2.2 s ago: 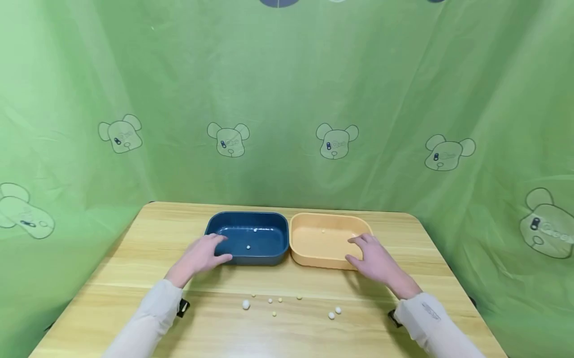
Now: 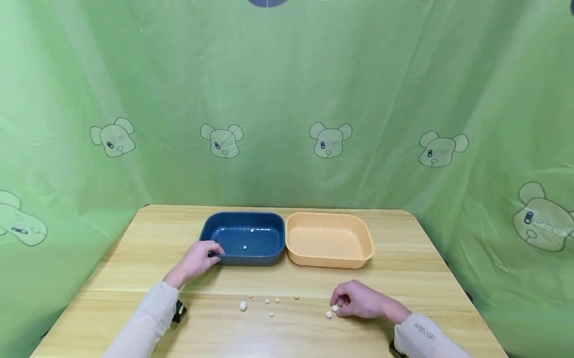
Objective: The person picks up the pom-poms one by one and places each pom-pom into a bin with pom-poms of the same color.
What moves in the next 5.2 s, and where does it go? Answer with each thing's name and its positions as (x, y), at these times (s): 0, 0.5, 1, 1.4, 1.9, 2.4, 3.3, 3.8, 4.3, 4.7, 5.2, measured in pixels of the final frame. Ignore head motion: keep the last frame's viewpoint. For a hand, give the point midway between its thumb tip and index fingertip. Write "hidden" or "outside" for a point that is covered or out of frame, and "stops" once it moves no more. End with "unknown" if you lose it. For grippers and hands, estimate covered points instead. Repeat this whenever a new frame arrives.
medium white pom-pom: (335, 308) (336, 305) (333, 288) (326, 279) (317, 266) (304, 257) (289, 251) (283, 248) (279, 246) (277, 244) (276, 241)
right hand: (348, 308) (349, 306) (346, 289) (340, 280) (330, 267) (317, 259) (302, 252) (297, 249) (292, 246) (290, 245) (289, 242)

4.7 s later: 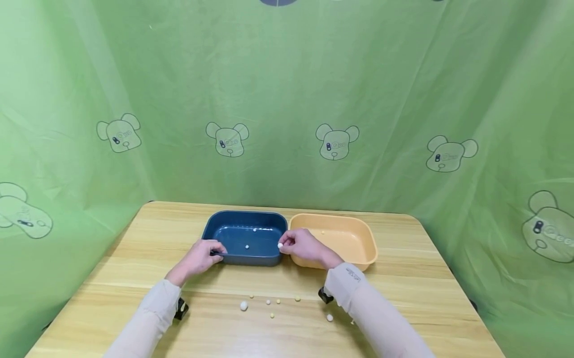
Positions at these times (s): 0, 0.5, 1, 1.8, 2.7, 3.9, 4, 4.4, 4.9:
medium white pom-pom: (280, 245) (279, 242) (276, 238) (273, 234) (277, 246) stops
right hand: (293, 246) (292, 243) (290, 239) (288, 234) (290, 232) (345, 281) (347, 288) (349, 307) (347, 317)

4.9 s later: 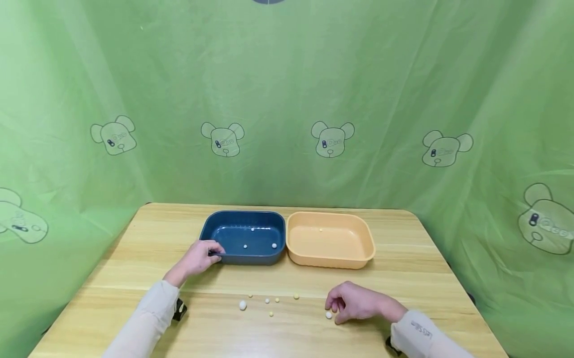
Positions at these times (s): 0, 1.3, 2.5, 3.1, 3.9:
medium white pom-pom: (329, 314) (326, 310) (306, 259) (295, 246) (284, 236)
right hand: (345, 314) (340, 311) (319, 261) (307, 247) (298, 237)

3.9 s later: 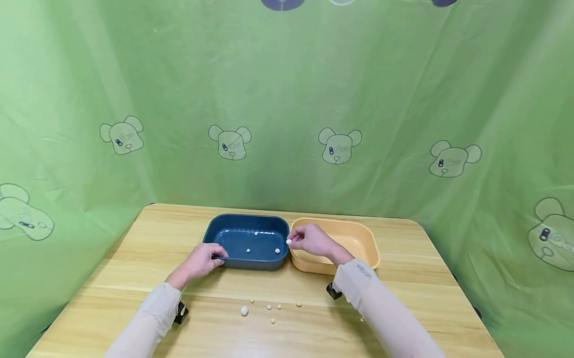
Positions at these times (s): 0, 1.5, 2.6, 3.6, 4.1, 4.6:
medium white pom-pom: (289, 242) (276, 238) (265, 243) stops
right hand: (303, 243) (290, 239) (288, 232) (298, 250) (293, 285) (286, 299)

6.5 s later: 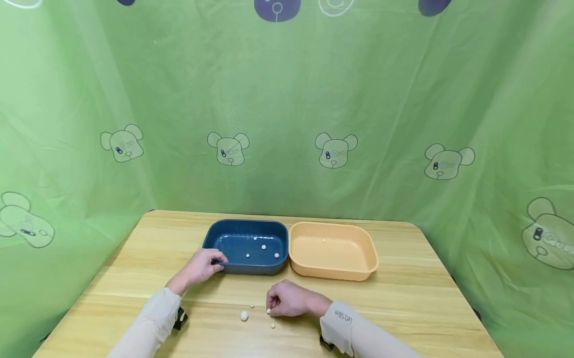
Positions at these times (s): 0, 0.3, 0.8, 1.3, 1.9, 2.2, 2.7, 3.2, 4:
small white pom-pom: (269, 311) (268, 309) (270, 300) (272, 291) (274, 284) (274, 279) (273, 266) (275, 259) (278, 248)
right hand: (284, 310) (285, 308) (285, 300) (287, 291) (289, 284) (289, 278) (288, 266) (289, 258) (292, 248)

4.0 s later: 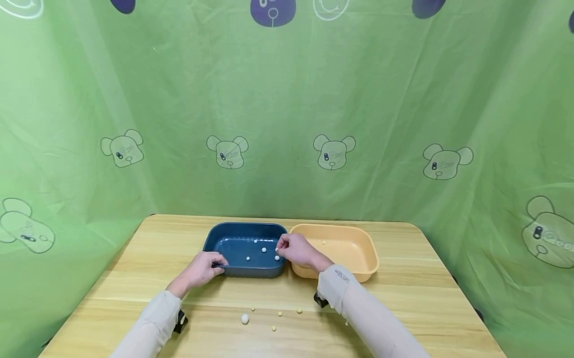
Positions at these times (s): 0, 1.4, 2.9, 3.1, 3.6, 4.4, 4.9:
right hand: (291, 250) (290, 236) (264, 302) (261, 309) (259, 316) stops

